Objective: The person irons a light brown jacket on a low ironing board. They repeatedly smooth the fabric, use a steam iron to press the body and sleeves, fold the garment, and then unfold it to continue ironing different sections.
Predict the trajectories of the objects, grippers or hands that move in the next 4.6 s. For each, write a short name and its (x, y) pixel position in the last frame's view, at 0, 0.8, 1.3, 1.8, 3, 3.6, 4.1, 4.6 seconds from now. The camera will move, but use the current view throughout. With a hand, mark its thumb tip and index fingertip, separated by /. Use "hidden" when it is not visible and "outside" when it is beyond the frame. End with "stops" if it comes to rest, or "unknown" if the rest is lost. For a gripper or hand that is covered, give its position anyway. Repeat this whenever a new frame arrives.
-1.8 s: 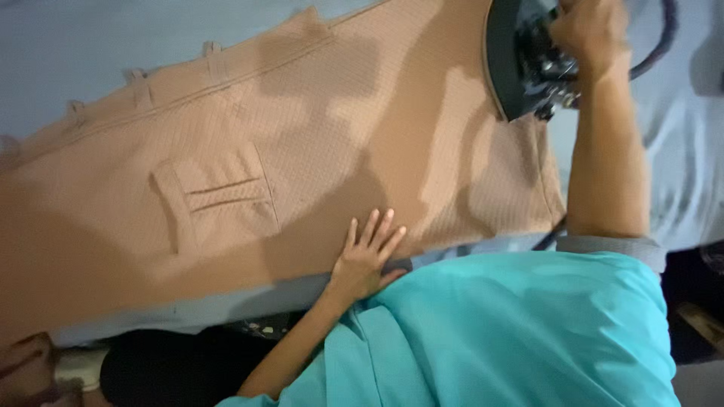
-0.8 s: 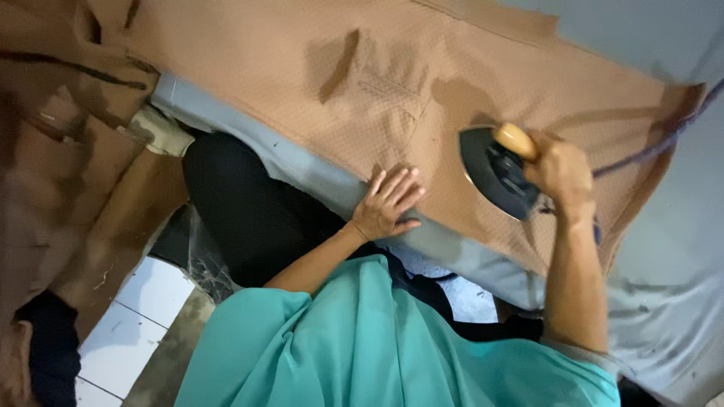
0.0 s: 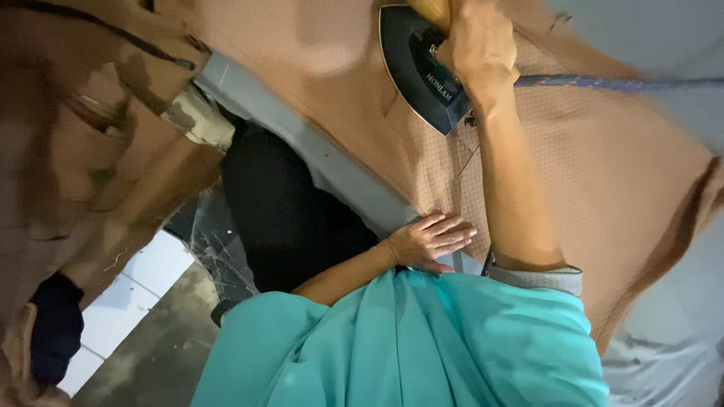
black steam iron with wooden handle: (428, 66) (475, 120) (468, 88) (425, 148) (583, 221) (654, 183) (552, 101) (639, 207)
light brown hooded jacket: (379, 90) (427, 96) (416, 97) (465, 73) (350, 58) (314, 102) (327, 94) (317, 89)
left hand: (454, 273)/(465, 239) (479, 274)/(489, 241) (482, 264)/(494, 232) (480, 297)/(498, 278) (347, 230)/(368, 204) (318, 299)/(337, 274) (336, 289)/(354, 265) (318, 276)/(335, 248)
right hand: (459, 36)/(461, 11) (521, 97)/(513, 66) (502, 57)/(499, 28) (455, 128)/(438, 98) (559, 196)/(584, 189) (618, 182)/(625, 163) (549, 75)/(560, 56) (646, 198)/(655, 189)

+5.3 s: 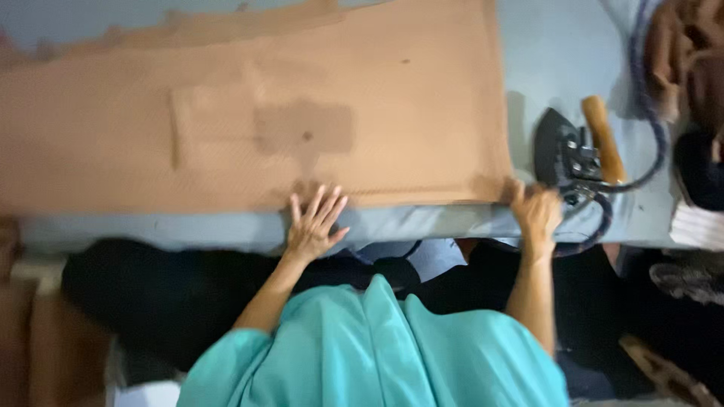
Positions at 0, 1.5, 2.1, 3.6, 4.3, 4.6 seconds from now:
black steam iron with wooden handle: (571, 153) (571, 153) (600, 131) (448, 146) (379, 136) (399, 99)
light brown hooded jacket: (232, 122) (200, 151) (283, 63) (285, 124) (287, 129) (297, 92)
left hand: (349, 229)/(344, 197) (345, 223)/(351, 206) (443, 202)/(458, 150) (334, 261)/(330, 235) (347, 238)/(332, 210) (342, 172)/(326, 152)
right hand: (520, 173)/(542, 177) (412, 15)/(428, 8) (672, 69)/(714, 44) (464, 127)/(460, 106) (385, 110)/(382, 99) (394, 70)/(391, 42)

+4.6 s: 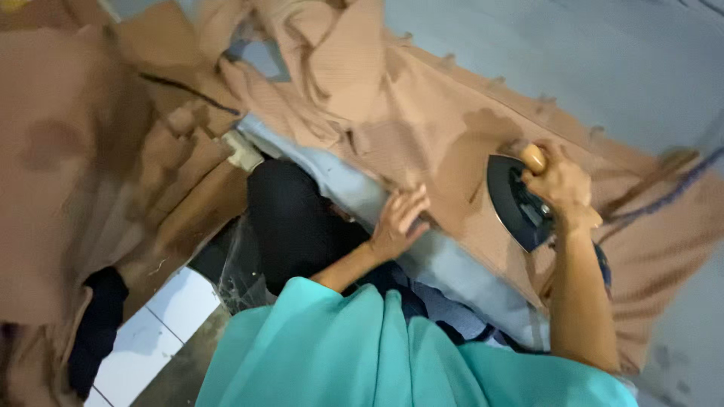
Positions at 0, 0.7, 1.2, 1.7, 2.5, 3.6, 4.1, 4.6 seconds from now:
black steam iron with wooden handle: (524, 198) (544, 213) (539, 211) (531, 225) (536, 223) (565, 199) stops
light brown hooded jacket: (436, 136) (450, 154) (446, 159) (452, 171) (444, 166) (473, 163) (485, 170) (510, 182)
left hand: (423, 220)/(423, 196) (220, 130)/(199, 115) (255, 185)/(242, 187) (343, 29)/(326, 30) (293, 60)/(281, 77) (404, 148)/(401, 156) (476, 184)/(457, 173) (422, 136)/(393, 131)
right hand: (527, 170)/(540, 147) (560, 171)/(571, 162) (550, 171)/(557, 169) (547, 189)/(556, 186) (547, 192)/(559, 189) (528, 145)/(531, 123) (428, 40)/(437, 26) outside

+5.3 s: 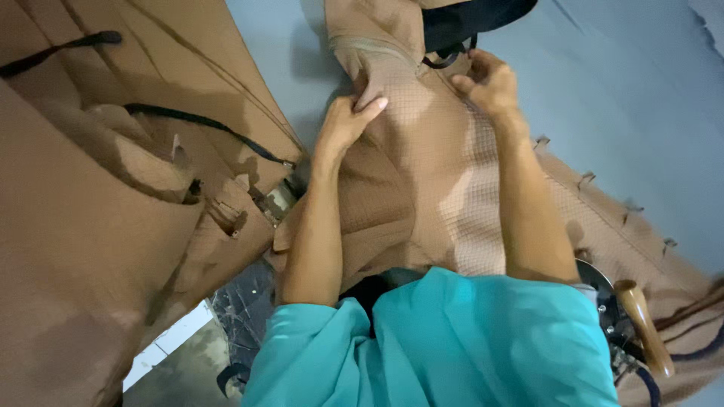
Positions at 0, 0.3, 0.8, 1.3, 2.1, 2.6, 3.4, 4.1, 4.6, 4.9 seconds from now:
light brown hooded jacket: (447, 187) (443, 189) (450, 202) (452, 184) (446, 196) (465, 191) (478, 212) (460, 193) (461, 200) (458, 210)
left hand: (388, 96)/(369, 99) (371, 94)/(363, 113) (436, 127)/(420, 122) (370, 100)/(376, 83) (379, 103)/(379, 98) (404, 113)/(384, 116) (482, 142)/(472, 120) (393, 87)/(382, 83) (367, 119)/(357, 112) (389, 118)/(356, 107)
right hand: (450, 74)/(468, 47) (439, 82)/(453, 68) (404, 64)/(426, 27) outside (478, 10)/(491, 12) outside (446, 67)/(451, 46) (483, 4)/(498, 2) (491, 50)/(496, 48) (457, 137)/(446, 95)

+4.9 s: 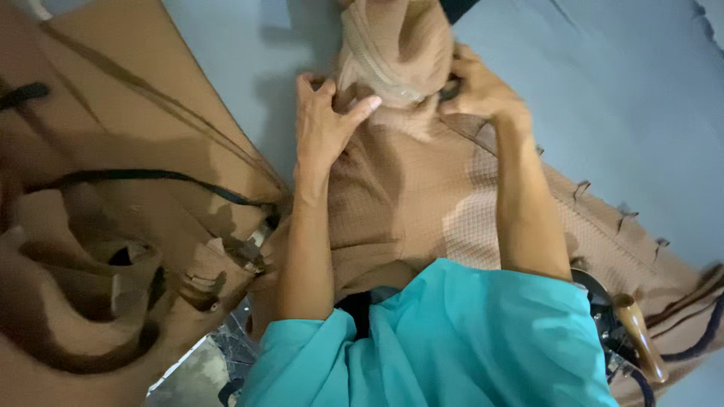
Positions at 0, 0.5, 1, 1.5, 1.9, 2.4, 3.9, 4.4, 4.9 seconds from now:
black steam iron with wooden handle: (617, 328) (617, 328) (617, 328) (617, 328) (617, 328) (520, 273) (505, 199) (481, 179) (489, 165)
light brown hooded jacket: (447, 192) (437, 185) (449, 185) (439, 152) (405, 139) (386, 164) (375, 197) (384, 196) (402, 202)
left hand: (371, 103)/(336, 92) (325, 87)/(312, 105) (299, 54)/(294, 62) (284, 55)/(261, 33) (213, 31)/(193, 14) outside (214, 38)/(157, 22) (253, 53)/(207, 34) (353, 79)/(365, 66)
right hand: (442, 117)/(429, 73) (456, 68)/(467, 19) (372, 215)/(374, 180) (394, 220)/(402, 184) (393, 226)/(384, 192) (496, 236)/(499, 201) (523, 182)/(520, 167) (494, 150)/(492, 140) (511, 139)/(511, 125)

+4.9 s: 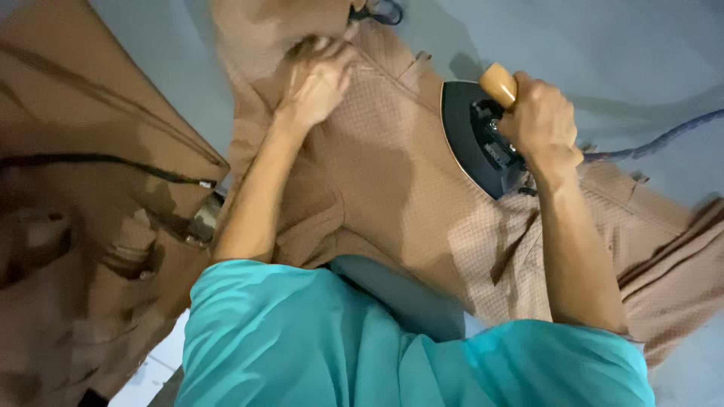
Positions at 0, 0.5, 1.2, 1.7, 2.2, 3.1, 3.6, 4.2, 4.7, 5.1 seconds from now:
black steam iron with wooden handle: (484, 136) (432, 105) (415, 65) (532, 168) (598, 191) (621, 173) (614, 182) (428, 142) (416, 163) (428, 201)
light brown hooded jacket: (407, 187) (415, 202) (422, 195) (418, 203) (419, 180) (416, 175) (412, 188) (421, 209) (440, 228) (468, 145)
left hand: (344, 67)/(354, 52) (314, 40)/outside (314, 19)/outside outside/(272, 1) outside (336, 67)/(339, 43) (323, 76)/(336, 70) (330, 92)/(328, 77) (319, 47)/(323, 33) (327, 36)/(320, 12)
right hand: (515, 109)/(515, 94) (460, 87)/(461, 63) (452, 26)/(448, 1) (554, 151)/(553, 132) (622, 165)/(643, 141) (478, 140)/(477, 137) (609, 142)/(625, 138) (450, 121)/(449, 87) (430, 140)/(429, 122) (445, 183)/(446, 166)

